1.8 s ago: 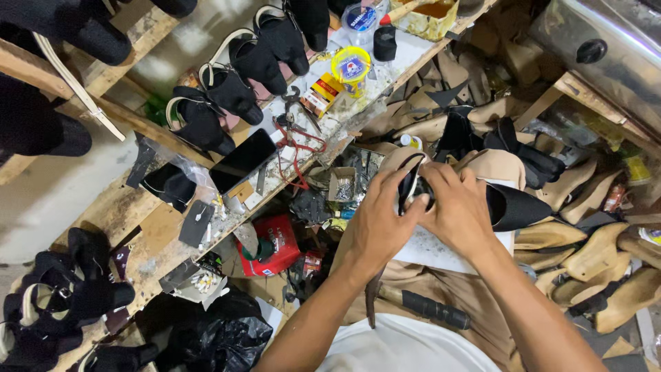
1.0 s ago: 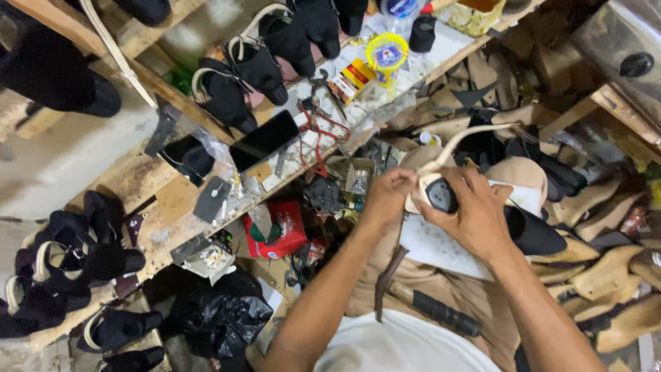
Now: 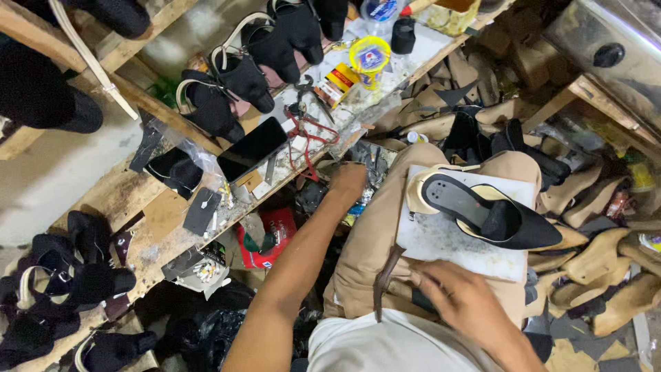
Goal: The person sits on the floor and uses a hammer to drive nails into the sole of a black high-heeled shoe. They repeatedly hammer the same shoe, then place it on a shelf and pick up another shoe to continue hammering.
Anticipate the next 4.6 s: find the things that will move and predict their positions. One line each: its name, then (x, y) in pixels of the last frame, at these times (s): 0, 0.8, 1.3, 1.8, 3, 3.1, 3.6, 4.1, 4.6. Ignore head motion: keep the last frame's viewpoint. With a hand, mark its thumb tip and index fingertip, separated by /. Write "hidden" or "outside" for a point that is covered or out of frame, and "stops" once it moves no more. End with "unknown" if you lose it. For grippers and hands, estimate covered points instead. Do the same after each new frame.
black high-heeled shoe with ankle strap: (483, 212) (483, 212) (483, 212) (483, 212) (486, 231) (482, 227) (486, 229) (485, 235) (483, 238)
cobbler's hammer with black-wrapped handle: (413, 287) (399, 310) (488, 262) (464, 275) (464, 235) (499, 255) (463, 235) (486, 255) (498, 262)
left hand: (356, 179)/(358, 178) (351, 191)/(354, 191) (390, 202)/(389, 186) (406, 258)/(401, 226) (428, 207)/(416, 177) (427, 205)/(417, 181) (426, 210)/(412, 181) (445, 251)/(422, 183) (440, 251)/(428, 189)
right hand: (419, 288)/(418, 275) (397, 328)/(400, 304) (480, 265)/(473, 279) (430, 285)/(454, 252) (477, 265)/(480, 235) (493, 265)/(494, 228) (473, 258)/(476, 223) (497, 275)/(492, 283) (503, 288)/(508, 278)

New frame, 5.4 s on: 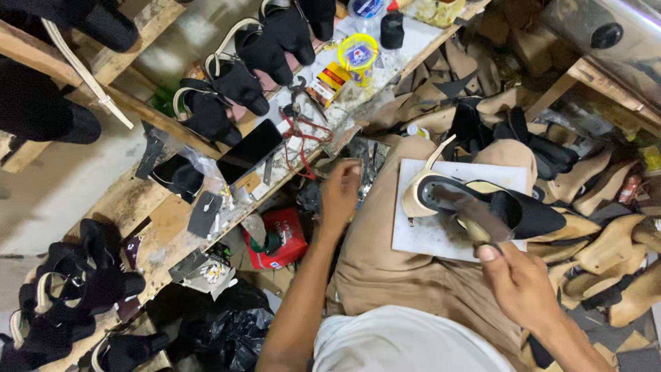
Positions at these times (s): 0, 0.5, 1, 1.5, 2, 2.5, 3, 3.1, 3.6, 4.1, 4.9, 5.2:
cobbler's hammer with black-wrapped handle: (478, 232) (505, 243) (488, 237) (492, 261) (489, 249) (507, 288) (503, 268) (507, 251) (645, 342) (468, 253) (502, 263) (489, 245)
left hand: (358, 174)/(358, 166) (354, 174)/(355, 174) (357, 172)/(358, 166) (373, 201)/(372, 191) (434, 226)/(447, 212) (439, 223)/(456, 185) (431, 229)/(437, 174) (434, 229)/(428, 164) (430, 225)/(426, 166) (425, 223)/(413, 166) (347, 179)/(349, 180) (353, 178)/(352, 172)
right hand: (484, 248)/(482, 247) (509, 264)/(499, 278) (490, 257)/(481, 275) (492, 278)/(475, 289) (486, 267)/(472, 278) (498, 282)/(488, 257) (507, 287)/(489, 275) (510, 281)/(502, 299) (514, 292)/(492, 285) (478, 277)/(470, 281) (504, 281)/(480, 288) (491, 264)/(476, 278)

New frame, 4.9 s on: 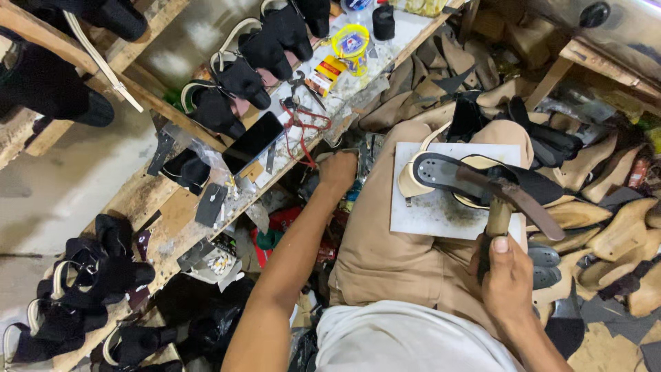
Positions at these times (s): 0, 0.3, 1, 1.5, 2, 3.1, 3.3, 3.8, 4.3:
black high-heeled shoe with ankle strap: (483, 181) (483, 181) (491, 181) (493, 184) (489, 186) (479, 185) (473, 176) (465, 178) (457, 171)
cobbler's hammer with black-wrapped handle: (498, 221) (485, 209) (487, 219) (488, 193) (477, 195) (460, 218) (469, 253) (427, 260) (427, 260)
left hand: (347, 165)/(349, 167) (352, 160)/(351, 154) (439, 165)/(447, 151) (443, 166)/(442, 135) (441, 168)/(435, 141) (433, 201)/(428, 149) (423, 192)/(415, 147) (405, 196)/(404, 151) (383, 148)/(383, 150)
right hand: (501, 238)/(479, 253) (487, 226)/(476, 245) (494, 232)/(481, 245) (510, 213)/(499, 231) (504, 218)/(492, 232) (480, 238)/(474, 246) (467, 269)/(482, 254) (425, 200)/(434, 153) (414, 191)/(424, 151)

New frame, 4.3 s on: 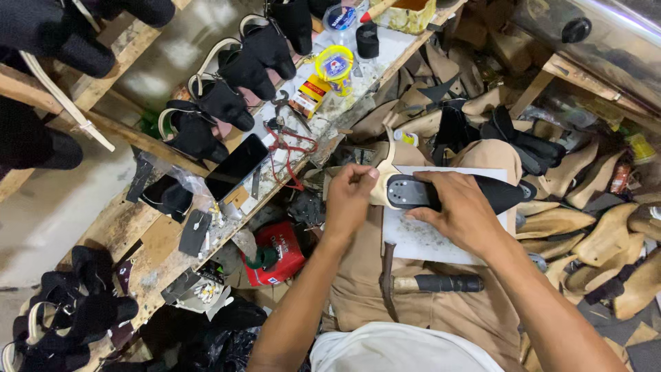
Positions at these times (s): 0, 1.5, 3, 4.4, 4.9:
black high-heeled shoe with ankle strap: (452, 192) (443, 175) (426, 162) (508, 69) outside
left hand: (376, 172)/(375, 173) (433, 197)/(417, 143) (394, 125)/(389, 119) (449, 165)/(435, 128) (259, 73)/(253, 67)
right hand: (409, 219)/(418, 177) (508, 183)/(516, 150) (456, 145)/(453, 134) (540, 75)/(543, 65) outside

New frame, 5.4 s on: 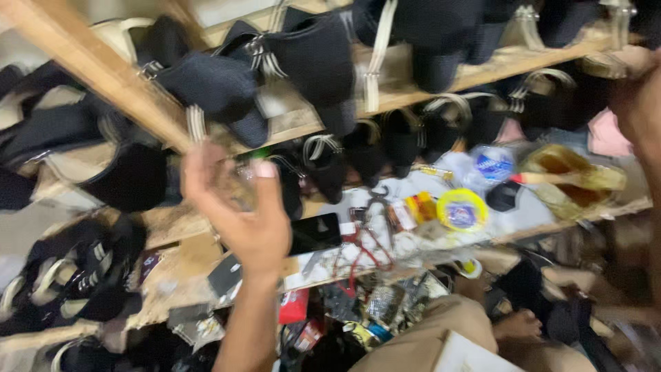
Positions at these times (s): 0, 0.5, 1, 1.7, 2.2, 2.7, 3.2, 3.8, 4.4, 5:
black high-heeled shoe with ankle strap: (201, 88) (201, 88) (212, 85) (215, 85) (426, 290) outside outside outside outside outside
left hand: (266, 167)/(205, 151) (268, 154)/(188, 128) (254, 131)/(136, 85) (247, 132)/(98, 85) (347, 344)/(330, 308) outside outside outside outside (394, 326)/(401, 319)
right hand: (646, 62)/(648, 58) outside (479, 52)/outside (256, 118)/(221, 43) (468, 290)/(506, 223) outside outside outside outside outside

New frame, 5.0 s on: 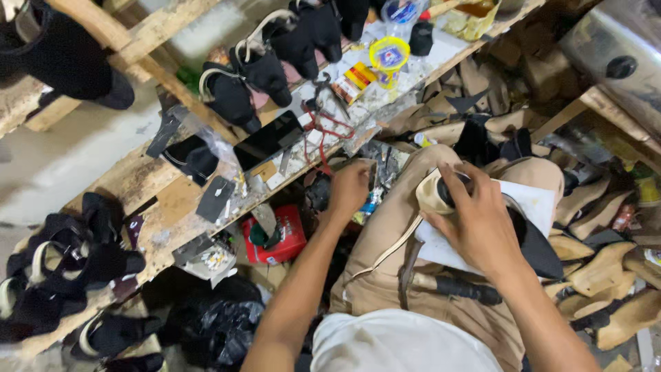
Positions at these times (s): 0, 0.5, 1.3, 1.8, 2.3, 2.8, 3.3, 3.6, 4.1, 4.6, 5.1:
cobbler's hammer with black-wrapped handle: (440, 284) (440, 284) (422, 283) (509, 242) (484, 209) (509, 227) outside (540, 232) (477, 233) (509, 238) (510, 238)
black high-heeled shoe with ankle strap: (496, 222) (494, 215) (487, 213) (496, 210) (494, 208) (493, 210) (500, 224) (493, 218) (497, 224) (490, 215) (490, 215)
left hand: (367, 171)/(371, 165) (367, 174)/(368, 174) (357, 167)/(360, 161) (435, 188)/(442, 171) (433, 188)/(422, 157) (432, 192)/(418, 164) (449, 225)/(438, 168) (442, 225)/(430, 173) (438, 224)/(426, 175) (366, 173)/(366, 174) (367, 175)/(367, 172)
right hand: (427, 222)/(438, 181) (466, 234)/(480, 187) (420, 299)/(419, 276) (499, 263)/(478, 243) (487, 234)/(489, 204) (486, 231)/(487, 197) (603, 291)/(562, 269) (530, 244)/(520, 230) (484, 258)/(488, 252) (510, 261)/(495, 276) (506, 260)/(497, 276)

